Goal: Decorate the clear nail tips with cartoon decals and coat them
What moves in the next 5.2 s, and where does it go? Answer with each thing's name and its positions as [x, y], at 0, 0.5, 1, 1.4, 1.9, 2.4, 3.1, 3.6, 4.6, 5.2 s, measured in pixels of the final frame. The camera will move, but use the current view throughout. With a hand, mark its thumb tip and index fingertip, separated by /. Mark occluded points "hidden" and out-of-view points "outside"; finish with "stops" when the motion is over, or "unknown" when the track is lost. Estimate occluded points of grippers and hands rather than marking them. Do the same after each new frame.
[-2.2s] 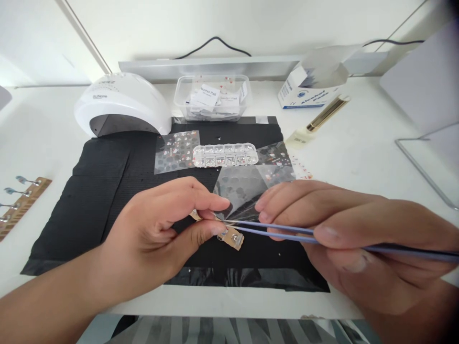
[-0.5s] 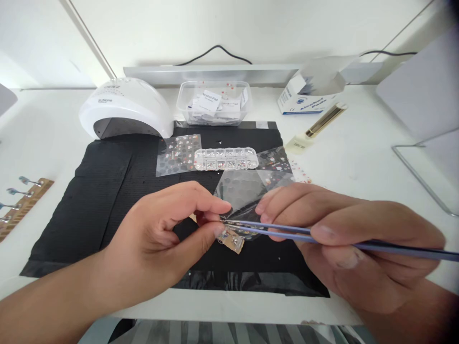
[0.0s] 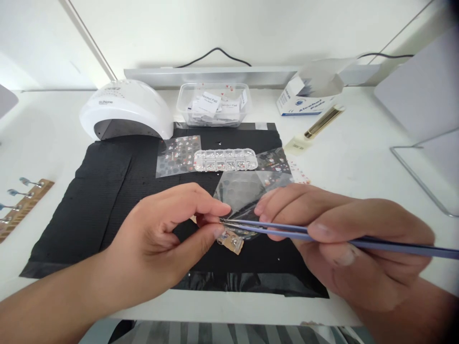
purple tweezers: [328, 236] [330, 235] [337, 218] [351, 206] [352, 235] [313, 212] [310, 210] [309, 209] [306, 209] [320, 189]
clear cartoon decal sheet: [242, 204] [242, 204] [234, 198] [203, 172] stops
wooden strip with clear nail tips: [217, 232] [217, 232] [217, 232] [217, 232] [202, 235] [208, 234] stops
tiny cartoon decal: hidden [223, 222] [223, 224] [230, 210] [247, 249] [239, 238] [240, 240] [239, 238] hidden hidden
left hand: [216, 224]/[229, 220] [217, 224]/[230, 220] [213, 212]/[220, 191] [190, 200]/[203, 163] [184, 230]/[186, 234] [230, 250]/[228, 237] [234, 241]/[229, 237] [233, 242]/[227, 237] [227, 247]/[234, 253] [225, 236]/[236, 245]
right hand: [323, 251]/[315, 238] [318, 247]/[322, 230] [320, 226]/[316, 217] [323, 199]/[316, 199] [334, 230]/[328, 233] [290, 217]/[285, 222] [284, 216]/[280, 219] [283, 217]/[279, 219] [280, 215]/[276, 219] [302, 186]/[297, 189]

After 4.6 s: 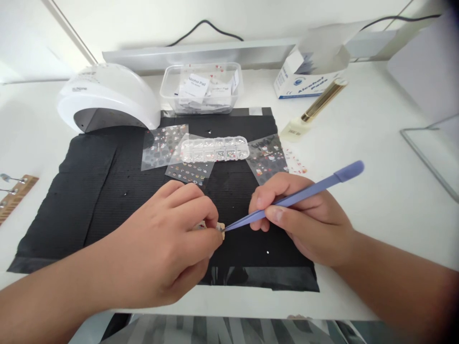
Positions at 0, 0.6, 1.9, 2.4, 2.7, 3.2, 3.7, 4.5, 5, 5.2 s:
purple tweezers: [292, 200] [307, 177] [317, 174] [303, 178] [294, 182] hidden hidden hidden hidden hidden
clear cartoon decal sheet: [191, 163] [191, 163] [191, 163] [191, 163] [188, 164] [197, 186] [200, 206] [202, 190] [210, 189] [208, 189]
left hand: [209, 241]/[218, 247] [207, 230]/[219, 239] [201, 231]/[231, 239] [188, 173]/[179, 147] [186, 169]/[189, 142] [176, 190]/[175, 168] [184, 221]/[191, 193] [187, 213]/[202, 201] [184, 218]/[203, 208] [182, 218]/[202, 211]
right hand: [263, 207]/[260, 211] [287, 175]/[283, 178] [297, 171]/[295, 175] [290, 175]/[287, 182] [281, 175]/[275, 184] unknown

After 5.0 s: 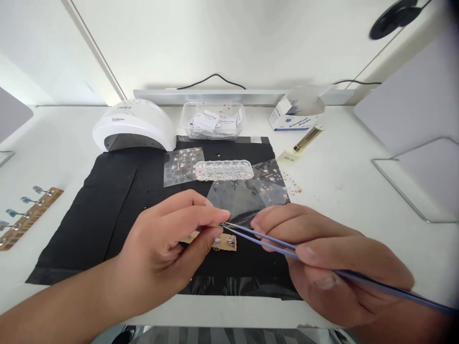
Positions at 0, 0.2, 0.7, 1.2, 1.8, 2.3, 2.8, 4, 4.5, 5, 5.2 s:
purple tweezers: [323, 257] [323, 258] [326, 249] [324, 248] [322, 249] [319, 246] [321, 246] [312, 247] [312, 240] [346, 230] [365, 232]
clear cartoon decal sheet: [236, 204] [236, 203] [237, 203] [235, 203] [237, 203] [237, 204] [237, 203] [235, 206] [234, 210] [205, 197] [203, 185]
tiny cartoon decal: hidden hidden hidden hidden hidden hidden hidden [227, 235] [225, 233] [233, 230] [241, 241]
left hand: [211, 227]/[229, 218] [210, 228]/[229, 221] [212, 230]/[230, 223] [216, 231]/[231, 225] [215, 232]/[229, 227] [213, 234]/[228, 231] [215, 234]/[231, 229] [214, 234]/[230, 230] [218, 239]/[231, 229] [203, 199]/[202, 182] [193, 194]/[197, 170]

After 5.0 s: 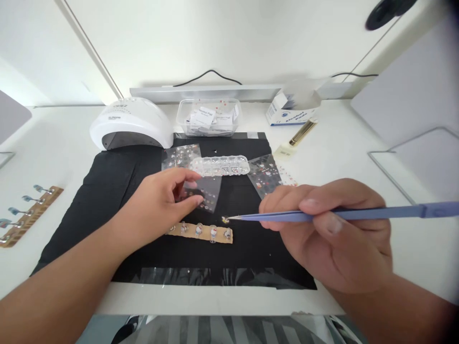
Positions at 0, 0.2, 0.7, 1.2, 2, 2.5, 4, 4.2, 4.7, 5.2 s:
purple tweezers: [328, 215] [347, 217] [281, 196] [275, 194] [273, 194] [272, 194] [292, 177] [292, 176] [294, 176] [293, 198]
clear cartoon decal sheet: [202, 192] [198, 181] stops
wooden strip with clear nail tips: [199, 231] [199, 231] [204, 232] stops
tiny cartoon decal: [225, 220] [233, 230] [232, 229] [231, 230] [231, 230] [231, 230] hidden hidden hidden hidden
left hand: [200, 194]/[199, 177] [190, 189]/[193, 166] [224, 243]/[224, 227] [229, 239]/[226, 236] [229, 238]/[225, 236] [227, 238]/[226, 235] [232, 225]/[221, 239] [233, 228]/[221, 238] [232, 224]/[221, 237] [219, 235]/[223, 224]
right hand: [321, 211]/[313, 213] [310, 215]/[303, 215] [264, 200]/[267, 204] [261, 198]/[262, 201] [258, 197]/[260, 200] [258, 198]/[258, 200] [277, 175]/[279, 175] [278, 176]/[280, 175] [281, 175]/[283, 174] [271, 196]/[270, 198]

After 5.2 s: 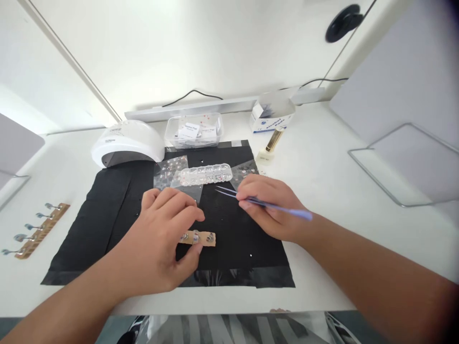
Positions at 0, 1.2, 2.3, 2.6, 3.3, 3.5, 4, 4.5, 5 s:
purple tweezers: [260, 202] [237, 229] [228, 232] stops
cream gel polish bottle: [265, 158] [265, 158] [264, 155] [250, 164] [185, 206] [184, 215] [184, 218] [171, 236] [174, 214]
gold brush cap: [274, 140] [274, 140] [271, 138] [270, 140] [192, 201] [194, 215] [203, 219] [192, 243] [193, 206]
left hand: [198, 238]/[202, 228] [203, 237]/[204, 240] [210, 248]/[219, 215] [181, 211]/[183, 188] [185, 223]/[177, 224] [181, 236]/[176, 236] [183, 237]/[173, 237] [155, 268]/[161, 259] [165, 232]/[160, 238]
right hand: [242, 201]/[239, 203] [237, 217]/[241, 229] [260, 153]/[267, 146] [247, 166]/[248, 160] [190, 195]/[191, 193] [191, 207]/[194, 207] [195, 208]/[227, 223] [193, 240]/[237, 250] [197, 198]/[224, 218]

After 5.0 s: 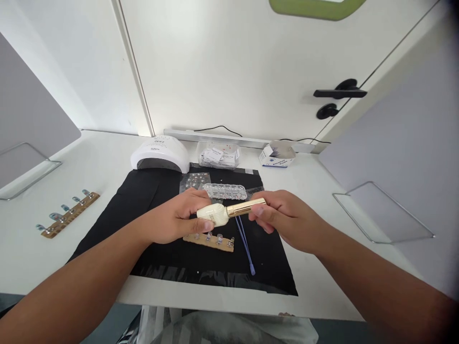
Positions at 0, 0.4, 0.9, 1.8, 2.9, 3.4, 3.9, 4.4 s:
cream gel polish bottle: [213, 215] [214, 214] [212, 213] [213, 213] [200, 196] [200, 197] [203, 204] [206, 213]
gold brush cap: [246, 206] [248, 208] [244, 209] [255, 206] [252, 218] [256, 212] [260, 206] [262, 200]
left hand: [218, 224]/[205, 231] [219, 225]/[207, 228] [216, 222]/[203, 223] [215, 221]/[205, 219] [203, 204]/[197, 207] [204, 205]/[198, 207] [204, 211]/[199, 212] [208, 222]/[196, 222]
right hand: [247, 202]/[258, 222] [249, 205]/[259, 219] [246, 212]/[249, 215] [250, 210]/[246, 204] [249, 219]/[249, 220] [250, 215]/[249, 217] [255, 206]/[253, 207] [259, 198]/[253, 201]

